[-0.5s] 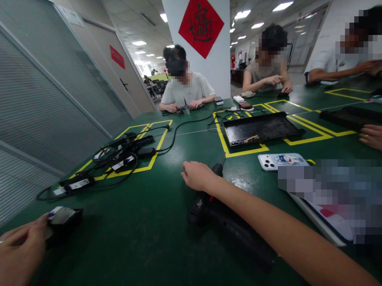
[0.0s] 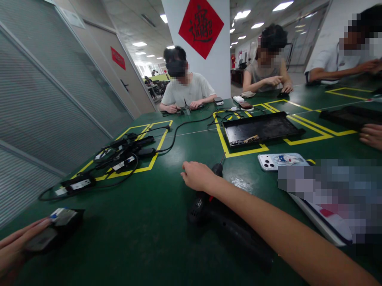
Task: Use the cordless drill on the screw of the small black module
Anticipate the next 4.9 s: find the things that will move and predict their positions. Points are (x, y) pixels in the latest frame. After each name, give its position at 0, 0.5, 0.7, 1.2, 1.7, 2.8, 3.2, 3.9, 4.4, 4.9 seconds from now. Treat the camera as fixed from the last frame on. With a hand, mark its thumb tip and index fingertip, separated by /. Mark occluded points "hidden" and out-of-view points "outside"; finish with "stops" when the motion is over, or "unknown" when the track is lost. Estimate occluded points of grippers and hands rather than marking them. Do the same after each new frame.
black cordless drill: (221, 216) (221, 216) (221, 216) (221, 216) (221, 216) (221, 216) (221, 216) (221, 216) (221, 216) (215, 210)
small black module with white label: hidden hidden (132, 191) (198, 156) (197, 162) stops
right hand: (182, 174)/(184, 171) (182, 174)/(184, 171) (183, 174)/(184, 171) (201, 157)/(201, 152) (204, 156)/(203, 152) (204, 170)/(200, 158) (203, 169)/(202, 160) (200, 168)/(199, 156) (202, 168)/(206, 158) (216, 226)/(213, 190)

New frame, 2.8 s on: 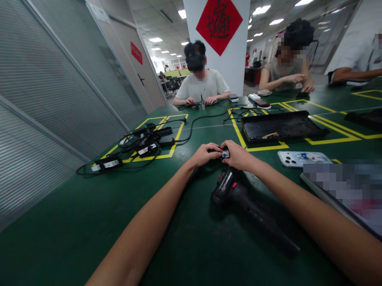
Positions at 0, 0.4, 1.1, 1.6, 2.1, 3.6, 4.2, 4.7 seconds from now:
black cordless drill: (244, 203) (244, 203) (244, 203) (244, 203) (237, 196) (160, 163) (160, 162) (175, 173)
left hand: (221, 155)/(224, 153) (221, 155)/(224, 153) (221, 155)/(224, 152) (220, 156)/(223, 150) (220, 155)/(221, 140) unknown
right hand: (224, 160)/(221, 149) (222, 159)/(222, 151) (219, 158)/(219, 147) (224, 158)/(227, 149) (239, 210)/(236, 177) (188, 163)/(169, 141) (218, 157)/(222, 143) (221, 154)/(223, 142)

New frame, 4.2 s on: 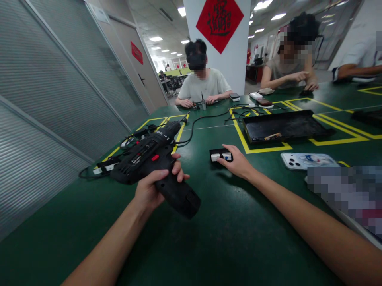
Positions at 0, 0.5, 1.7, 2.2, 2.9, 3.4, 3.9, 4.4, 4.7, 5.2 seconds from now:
black cordless drill: (160, 168) (176, 179) (185, 193) stops
left hand: (168, 173)/(178, 157) (184, 184)/(198, 173) (196, 193)/(204, 185) (197, 193)/(205, 186) (198, 192)/(204, 186) (198, 191)/(205, 185) (197, 191)/(205, 185) (198, 192)/(203, 188) (197, 190)/(206, 183) (198, 189)/(206, 184)

